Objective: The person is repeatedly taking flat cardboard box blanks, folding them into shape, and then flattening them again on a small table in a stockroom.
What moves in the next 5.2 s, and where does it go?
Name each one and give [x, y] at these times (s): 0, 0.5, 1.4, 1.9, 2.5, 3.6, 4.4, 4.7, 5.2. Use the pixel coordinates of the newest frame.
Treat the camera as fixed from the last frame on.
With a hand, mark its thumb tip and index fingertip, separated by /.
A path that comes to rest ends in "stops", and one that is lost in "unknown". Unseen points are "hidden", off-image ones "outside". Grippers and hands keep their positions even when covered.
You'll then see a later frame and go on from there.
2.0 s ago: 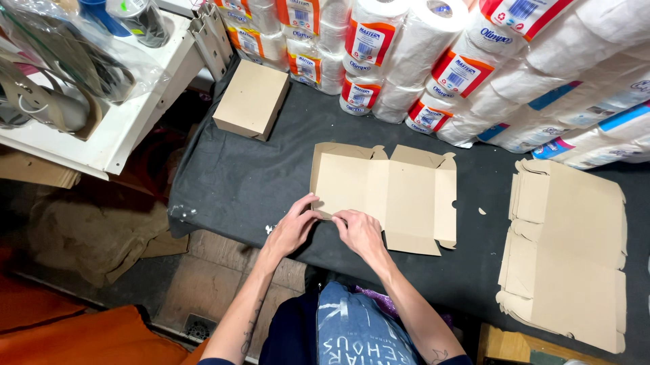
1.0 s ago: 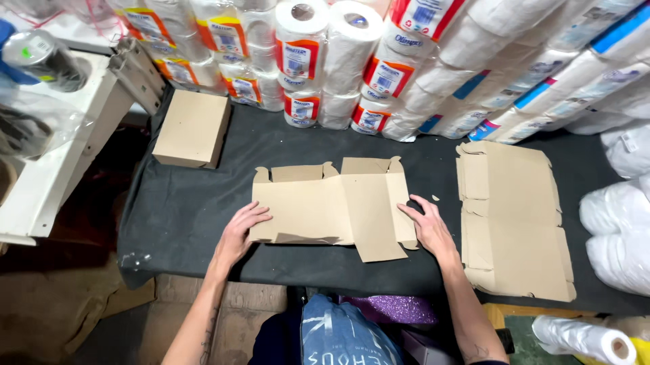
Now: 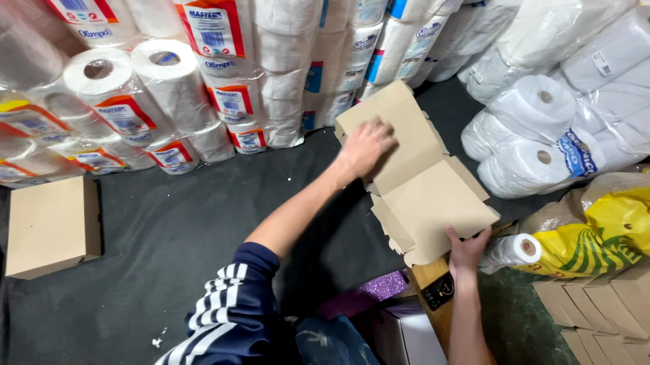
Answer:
brown cardboard box blank: [414, 172] [420, 179] [399, 181] stops
brown cardboard folding box: [53, 225] [53, 225] [53, 225] [81, 217] [237, 244] [203, 234] [212, 229] [217, 234] [217, 229]
left hand: [383, 152]/[393, 141] [388, 191]/[393, 175] [129, 231]/[82, 237] [108, 242]/[49, 243] [215, 287]/[209, 260] [224, 281]/[223, 268] [247, 277]/[255, 262] [231, 276]/[234, 272] [238, 272]/[237, 273]
right hand: [444, 223]/[485, 218] [447, 221]/[478, 225] [407, 210]/[392, 207] [300, 270]/[288, 260] [245, 243]/[249, 218] [269, 242]/[266, 240] [266, 266]/[266, 265] [290, 259]/[292, 257] [255, 264]/[262, 262]

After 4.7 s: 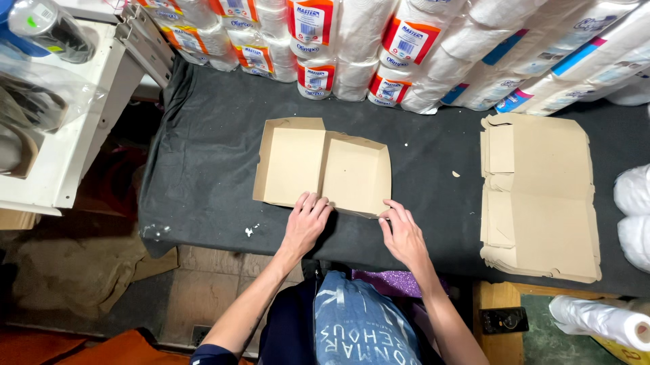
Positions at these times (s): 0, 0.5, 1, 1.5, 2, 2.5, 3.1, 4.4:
brown cardboard folding box: [323, 168] [322, 164] [345, 175] [345, 177] [343, 196] [357, 174] [352, 163] [366, 168]
left hand: [324, 210]/[330, 208] [328, 210]/[327, 210] [290, 212]/[283, 212] [288, 213]/[289, 212] [266, 208]/[285, 193] [313, 215]/[318, 211] [371, 211]/[367, 212] [298, 188]/[304, 185]
right hand: [381, 221]/[382, 220] [348, 210]/[353, 211] [389, 217]/[396, 216] [305, 211]/[306, 211] [326, 246]/[319, 248] [411, 201]/[397, 196] [385, 224]/[384, 220] [328, 204]/[330, 183]

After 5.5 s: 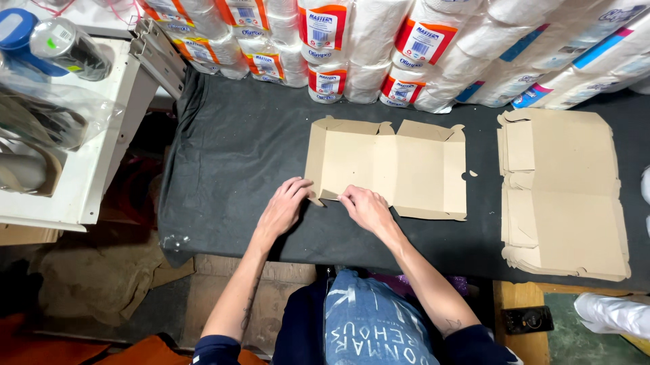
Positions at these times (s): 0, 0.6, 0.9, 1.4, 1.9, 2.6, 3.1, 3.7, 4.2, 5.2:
brown cardboard folding box: [386, 168] [382, 167] [383, 188] [538, 184] [551, 195] [559, 179] [568, 195] stops
stack of brown cardboard boxes: hidden hidden outside outside outside outside outside outside outside [544, 316]
left hand: [301, 201]/[311, 197] [304, 173]/[315, 167] [297, 152]/[298, 152] [506, 105]/[557, 36] [551, 212]/[548, 193] [573, 216]/[569, 183] outside outside outside [453, 229]/[425, 231]
right hand: [342, 198]/[345, 204] [459, 194]/[450, 185] [482, 232]/[484, 231] [581, 274]/[636, 290] [578, 266]/[609, 279] outside outside outside outside [498, 309]/[497, 296]

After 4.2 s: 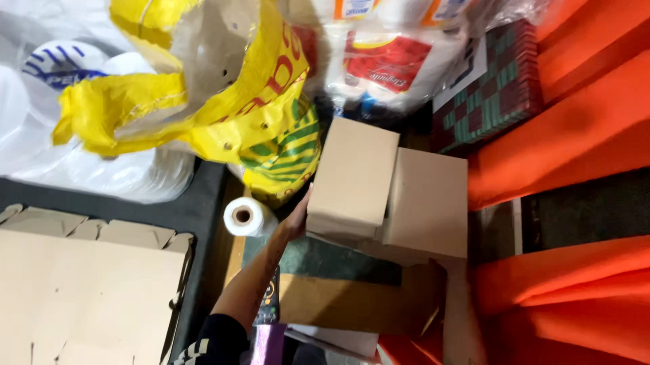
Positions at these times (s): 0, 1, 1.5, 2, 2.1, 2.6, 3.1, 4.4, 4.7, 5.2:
brown cardboard folding box: [427, 203] outside outside outside outside outside outside outside outside outside
stack of brown cardboard boxes: [386, 196] outside outside outside outside outside stops
left hand: [322, 183]/[332, 187] outside outside outside outside outside outside outside outside outside
right hand: [418, 236]/[422, 226] outside outside outside outside outside outside outside outside outside

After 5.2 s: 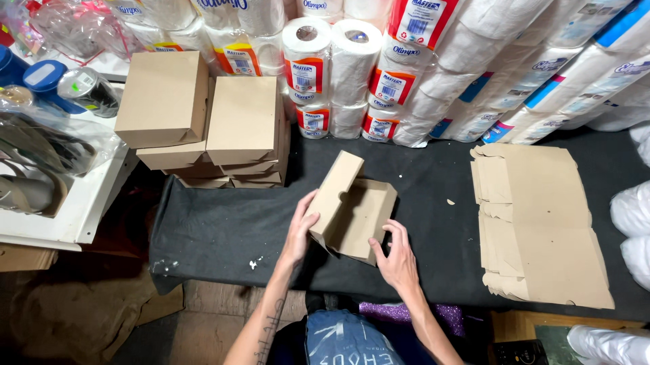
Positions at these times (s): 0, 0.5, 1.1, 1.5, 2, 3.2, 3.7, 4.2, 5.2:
brown cardboard folding box: [351, 211] [344, 210] [340, 204] [341, 203] [338, 204] [358, 211] [358, 210] [352, 224] [364, 190]
left hand: [317, 211]/[315, 188] [287, 229]/[294, 217] [350, 245]/[357, 241] [347, 246]/[354, 243] [341, 250]/[347, 243] [304, 242]/[300, 240] [294, 245]/[300, 241] [271, 243]/[291, 230] [378, 243]/[382, 239]
right hand: [370, 237]/[384, 228] [387, 236]/[392, 226] [383, 251]/[385, 247] [387, 249]/[385, 247] [361, 245]/[368, 244] [350, 257]/[340, 240] [315, 243]/[322, 246] [336, 270]/[331, 271] [397, 252]/[399, 245]

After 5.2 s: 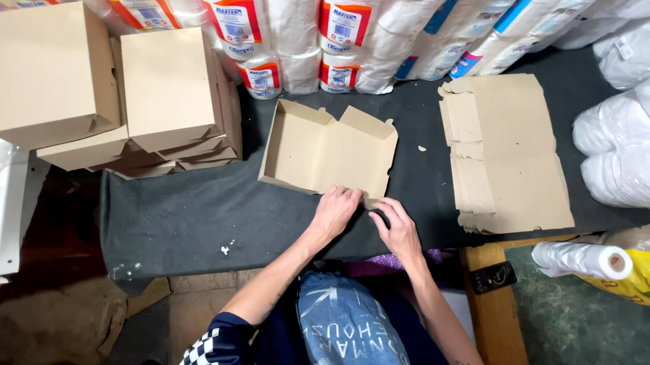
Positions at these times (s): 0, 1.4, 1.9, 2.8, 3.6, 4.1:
brown cardboard folding box: [329, 152] [334, 165] [332, 165] [342, 167] stops
left hand: [351, 206]/[354, 201] [303, 201]/[301, 198] [298, 201]/[300, 200] [275, 204]/[276, 198] [257, 217]/[267, 211] [263, 207]/[263, 199]
right hand: [370, 214]/[372, 207] [379, 203]/[376, 200] [319, 206]/[322, 203] [306, 210]/[306, 197] [305, 219]/[301, 217] [428, 186]/[407, 172]

